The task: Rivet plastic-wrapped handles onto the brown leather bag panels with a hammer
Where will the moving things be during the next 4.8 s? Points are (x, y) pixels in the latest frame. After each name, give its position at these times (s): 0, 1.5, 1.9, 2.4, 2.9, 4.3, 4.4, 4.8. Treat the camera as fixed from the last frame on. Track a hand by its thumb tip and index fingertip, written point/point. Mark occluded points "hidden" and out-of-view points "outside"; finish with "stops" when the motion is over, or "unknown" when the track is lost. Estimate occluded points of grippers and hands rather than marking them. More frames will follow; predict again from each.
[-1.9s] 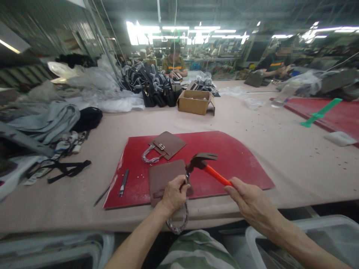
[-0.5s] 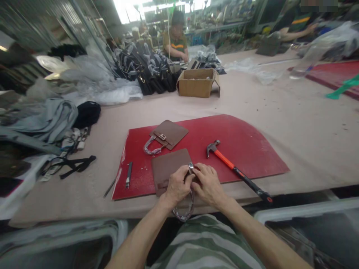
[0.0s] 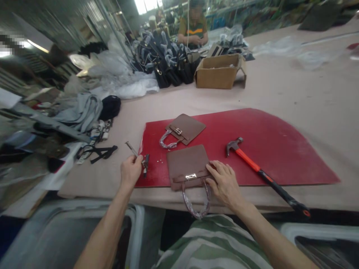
two-pronged metal divider tool: (135, 154) (126, 171) stops
flat dark steel punch: (146, 164) (146, 164) (146, 164) (146, 164) (144, 168) (154, 173) stops
left hand: (142, 156)/(143, 162) (177, 186)/(180, 186) (160, 176)/(165, 172) (147, 169)/(144, 174) (145, 171)/(143, 169) (159, 175)/(157, 171) (158, 174)/(156, 171) (156, 174)/(154, 171)
right hand: (210, 177)/(207, 166) (212, 183)/(204, 185) (197, 182)/(194, 171) (199, 185)/(193, 171) (198, 184)/(194, 168) stops

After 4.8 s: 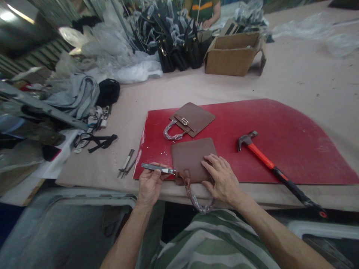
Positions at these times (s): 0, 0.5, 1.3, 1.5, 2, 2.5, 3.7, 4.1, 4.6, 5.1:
claw hammer with orange and black handle: (273, 167) (273, 167) (273, 167) (273, 167) (273, 167) (273, 167) (274, 170) (274, 168) (253, 180) (309, 167)
flat dark steel punch: (158, 169) (153, 168) (180, 165) (183, 165) (184, 166) (187, 166) (190, 166) (192, 167) stops
left hand: (161, 169)/(159, 165) (158, 163)/(153, 163) (186, 167)/(186, 165) (188, 168)/(188, 165) (190, 169)/(190, 166) (192, 169)/(194, 167) (194, 170)/(196, 168) (195, 170)/(197, 169) stops
right hand: (205, 180)/(202, 163) (205, 181)/(202, 163) (205, 181)/(202, 163) (205, 181)/(202, 163) (206, 181)/(202, 164) (206, 181)/(202, 164) (259, 165)/(265, 159) (271, 166)/(271, 174) (251, 180)/(256, 190) (261, 181)/(253, 183)

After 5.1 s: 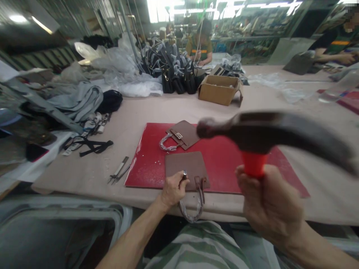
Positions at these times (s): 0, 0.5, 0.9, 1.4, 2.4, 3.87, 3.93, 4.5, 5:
claw hammer with orange and black handle: (257, 170) (216, 173) (209, 172) (208, 173) (208, 174) (239, 170) (233, 177) (243, 176) (225, 173)
flat dark steel punch: (184, 176) (183, 177) (181, 179) (179, 183) (182, 176) (188, 176) (188, 176) (189, 176) (191, 175)
right hand: (232, 181)/(228, 183) (207, 173)/(213, 175) (197, 181)/(206, 174) (197, 184)/(205, 177) (198, 183)/(205, 176) (231, 174)/(233, 184) (231, 177)/(232, 188) (238, 181)/(244, 191) (212, 171)/(220, 175)

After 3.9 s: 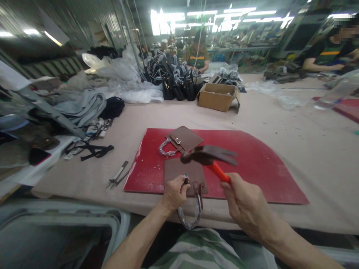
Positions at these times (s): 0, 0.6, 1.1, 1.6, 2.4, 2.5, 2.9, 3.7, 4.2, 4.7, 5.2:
claw hammer with orange and black handle: (227, 179) (237, 180) (223, 177) (216, 174) (218, 177) (216, 176) (217, 176) (217, 177) (216, 177) (216, 178) (219, 183)
flat dark steel punch: (186, 180) (187, 179) (189, 179) (172, 169) (110, 164) stops
slim round metal punch: (122, 178) (122, 178) (122, 178) (122, 178) (122, 178) (122, 178) (122, 178) (127, 170) (174, 173) (181, 177) (184, 179)
left hand: (186, 184)/(189, 182) (187, 185)/(190, 183) (189, 184)/(190, 180) (175, 170)/(175, 168) (123, 168)/(121, 168) (124, 169)/(122, 168) (121, 166)/(119, 167) (124, 174)/(121, 176) (176, 173)/(174, 174) (181, 178)/(181, 178) (184, 182)/(187, 183)
right hand: (225, 180)/(226, 191) (233, 184)/(238, 194) (210, 175)/(218, 179) (202, 172)/(212, 175) (202, 177)/(215, 175) (202, 176)/(215, 176) (202, 172)/(213, 175) (203, 177)/(215, 176) (202, 178)/(214, 176) (203, 178)/(214, 176) (212, 178)/(213, 179)

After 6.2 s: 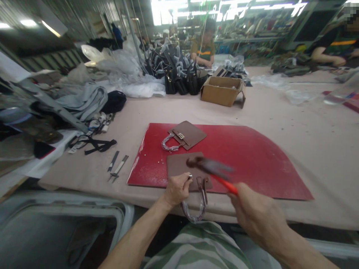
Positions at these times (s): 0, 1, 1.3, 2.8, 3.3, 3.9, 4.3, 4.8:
claw hammer with orange and black handle: (236, 191) (228, 173) stops
brown leather bag panel with wrapped handle: (188, 172) (188, 172) (187, 171) (48, 257) hidden hidden hidden hidden
slim round metal punch: (190, 178) (189, 179) (164, 161) (156, 163) stops
left hand: (190, 180)/(193, 179) (192, 181)/(193, 181) (166, 160)/(168, 163) outside/(65, 266) unknown
right hand: (238, 191)/(240, 200) (215, 175)/(215, 167) (197, 193)/(195, 172) unknown

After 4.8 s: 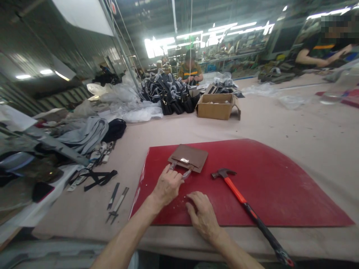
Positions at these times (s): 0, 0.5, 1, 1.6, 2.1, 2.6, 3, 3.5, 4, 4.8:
brown leather bag panel with wrapped handle and metal clasp: (188, 158) (193, 195) (193, 193) (190, 192) stops
two-pronged metal divider tool: (118, 204) (118, 204) (118, 204) (119, 197) (116, 195) (156, 200) (163, 203) (162, 204) (165, 205) (166, 201)
left hand: (181, 179)/(181, 182) (216, 254)/(216, 260) (223, 260)/(217, 254) (120, 199)/(115, 200) (127, 197)/(120, 201) (162, 201)/(159, 197) (169, 205)/(169, 201) (171, 206)/(171, 202) stops
right hand: (191, 202)/(186, 198) (213, 213)/(210, 199) (196, 211)/(195, 191) (194, 211)/(195, 191) (195, 215)/(195, 192) (194, 216)/(194, 192) stops

